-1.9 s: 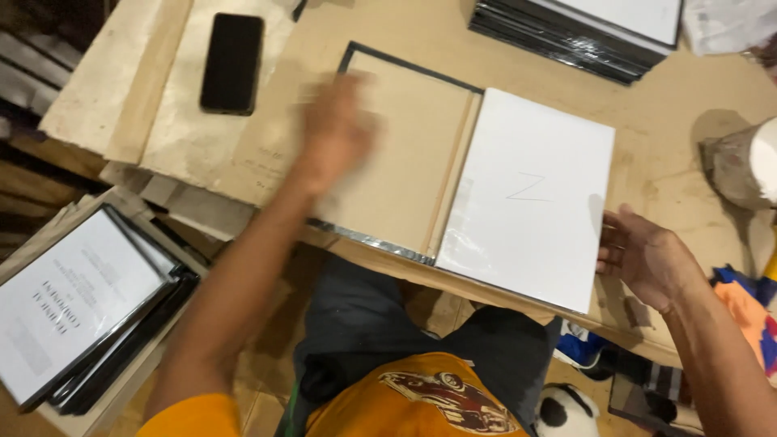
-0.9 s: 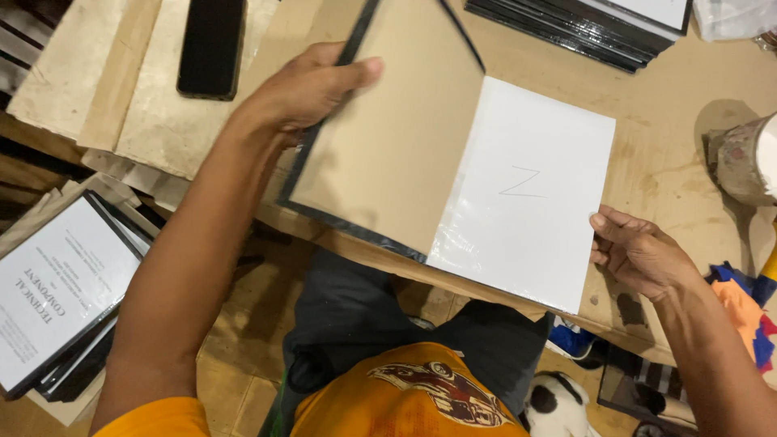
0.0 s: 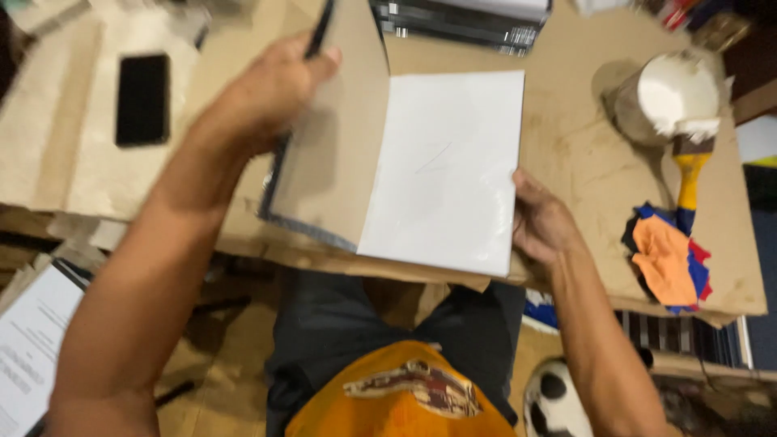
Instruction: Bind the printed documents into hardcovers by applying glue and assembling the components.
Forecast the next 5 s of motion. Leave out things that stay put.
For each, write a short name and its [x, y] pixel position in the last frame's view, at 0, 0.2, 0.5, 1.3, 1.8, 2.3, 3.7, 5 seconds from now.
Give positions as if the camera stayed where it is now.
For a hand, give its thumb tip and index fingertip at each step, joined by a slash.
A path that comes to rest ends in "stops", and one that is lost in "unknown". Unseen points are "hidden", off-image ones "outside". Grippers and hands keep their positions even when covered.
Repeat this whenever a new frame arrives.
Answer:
black hardcover book with white pages: [391, 164] [419, 136] [439, 110] [399, 85] [386, 84] [358, 68] [448, 148] [414, 128]
left hand: [339, 56]/[351, 60] [362, 74]/[359, 31] [407, 176]/[383, 104] [384, 187]/[378, 110] [380, 179]/[369, 104] [350, 37]/outside [394, 185]/[423, 149] [395, 43]/[343, 14]
right hand: [513, 182]/[494, 172] [511, 171]/[491, 159] [450, 210]/[440, 157] [384, 213]/[382, 144] [383, 196]/[388, 156] [370, 89]/[362, 50] [551, 156]/[621, 66] [490, 235]/[460, 168]

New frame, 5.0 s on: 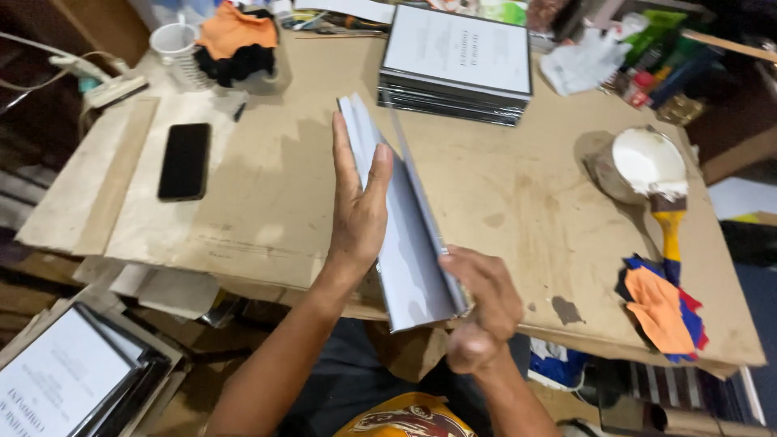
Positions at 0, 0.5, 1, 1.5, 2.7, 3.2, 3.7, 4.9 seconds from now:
black hardcover book with white pages: [401, 225] [418, 214] [402, 231] [414, 253] [438, 233] [429, 234] [399, 254] [407, 271]
orange, blue and red cloth wad: [660, 308] [660, 308] [491, 271] [427, 174] [450, 296] [437, 295] [423, 178] [423, 249]
left hand: [384, 148]/[339, 115] [365, 149]/[347, 64] [393, 89]/[362, 51] [407, 113]/[422, 74] [411, 133]/[409, 141] [417, 89]/[412, 107] [397, 106]/[418, 98] [401, 115]/[425, 111]
right hand: [472, 345]/[445, 264] [621, 282]/[621, 273] [507, 307]/[500, 313] [439, 207]/[418, 197] [460, 346]/[441, 316] [451, 326]/[427, 324] [412, 199]/[404, 194] [424, 264]/[408, 256]

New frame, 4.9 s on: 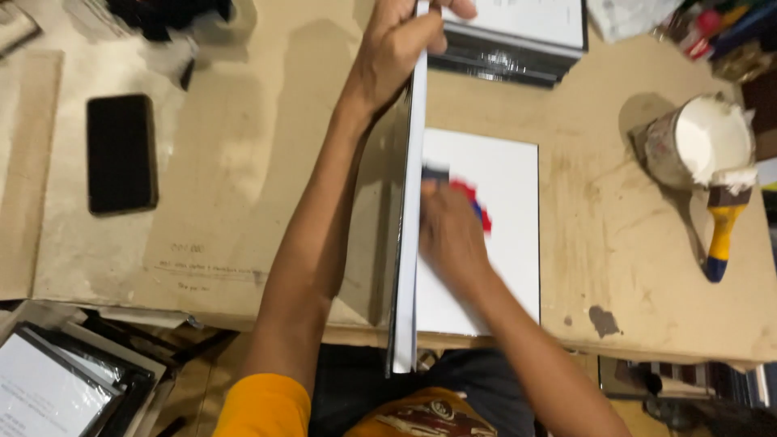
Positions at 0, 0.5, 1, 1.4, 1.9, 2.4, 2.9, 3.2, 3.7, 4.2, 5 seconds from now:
black hardcover book with white pages: [431, 225] [420, 234] [461, 220] [506, 205] [486, 208] [389, 203] [387, 211] [383, 223] stops
orange, blue and red cloth wad: [452, 200] [527, 164] [683, 283] [651, 284] stops
glue brush with yellow and blue handle: [725, 221] [725, 221] [725, 221] [725, 221] outside outside outside [774, 135] [486, 266] [444, 298] [420, 276]
left hand: [436, 26]/[465, 20] [417, 49]/[421, 45] unknown
right hand: [444, 214]/[425, 206] [527, 183]/[517, 171] [678, 296]/[676, 294] [702, 214]/[689, 209] outside outside outside/[771, 138] [772, 143]/[750, 149] [471, 268]/[467, 255] [469, 289]/[442, 287] [437, 280]/[430, 289]

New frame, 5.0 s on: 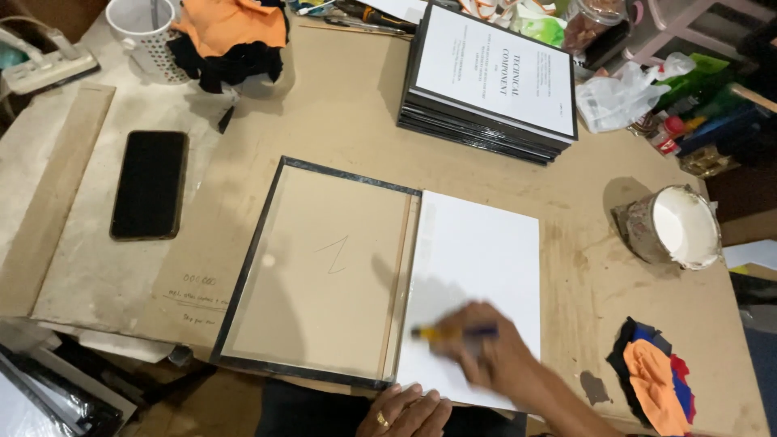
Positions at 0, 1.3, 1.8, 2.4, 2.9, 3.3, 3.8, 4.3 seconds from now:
glue brush with yellow and blue handle: [449, 331] [565, 222] [476, 241] [416, 371] [466, 309] [482, 388] [457, 320] [537, 339]
left hand: [447, 426]/[447, 406] [430, 411]/[441, 389] [429, 403]/[441, 377] [384, 230]/[411, 222] [398, 209]/[417, 220] [389, 212]/[414, 223] [400, 212]/[416, 221] [404, 210]/[416, 218]
right hand: [454, 336]/[445, 345] [537, 241]/[536, 228] [486, 262]/[468, 248] [427, 361]/[424, 358] [470, 341]/[470, 344] [473, 381]/[459, 374] [451, 335]/[437, 327] [523, 335]/[503, 333]

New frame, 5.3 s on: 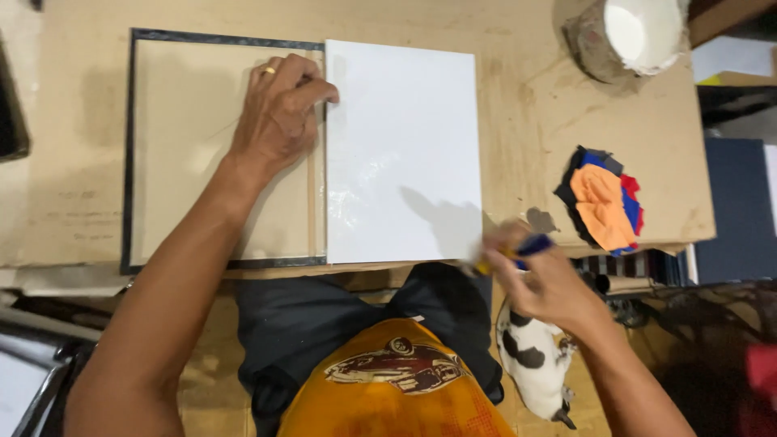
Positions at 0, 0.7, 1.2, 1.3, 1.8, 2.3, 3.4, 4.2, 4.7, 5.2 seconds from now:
glue brush with yellow and blue handle: [505, 255] [457, 227] [504, 146] [553, 97] [478, 91] [393, 194] [286, 191] [363, 153] [392, 122] [321, 191]
left hand: [298, 98]/[331, 97] [372, 286]/[359, 256] [376, 279]/[366, 253] [374, 280]/[364, 255] [370, 285]/[361, 264] [377, 289]/[369, 270] [262, 192]/[269, 154] [266, 186]/[270, 166] [270, 187]/[275, 173] [258, 182]/[266, 167]
right hand: [489, 251]/[480, 264] [436, 232]/[427, 226] [496, 157]/[494, 159] [514, 131]/[513, 115] [464, 131]/[450, 120] [404, 201]/[390, 195] [341, 185]/[321, 179] [400, 174]/[386, 151] [408, 135]/[414, 113] [381, 185]/[367, 177]

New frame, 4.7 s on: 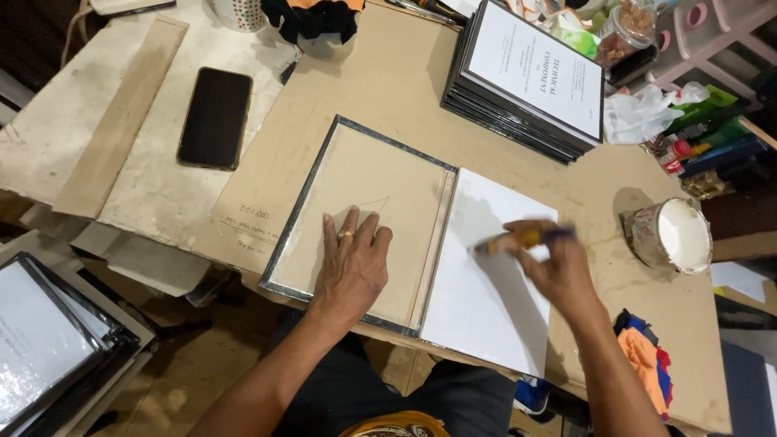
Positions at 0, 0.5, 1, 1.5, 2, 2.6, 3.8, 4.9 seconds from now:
black hardcover book with white pages: [436, 252] [436, 252] [436, 252] [436, 252] [439, 248] [467, 241] [447, 254] [447, 254]
glue brush with yellow and blue handle: [520, 240] [436, 269] [466, 143] [546, 334] [693, 281] [748, 307] [573, 318] [700, 286]
left hand: [375, 250]/[384, 240] [370, 242]/[380, 234] [373, 238]/[382, 230] [343, 213]/[348, 190] [333, 164]/[313, 157] [325, 204]/[320, 206] [481, 385]/[466, 357] [351, 210]/[314, 173]
right hand: [502, 250]/[512, 235] [460, 279]/[452, 269] [452, 158]/[460, 158] [530, 339]/[514, 333] [698, 295]/[673, 279] [608, 319]/[569, 293] [561, 322]/[569, 306] [717, 289]/[704, 280]

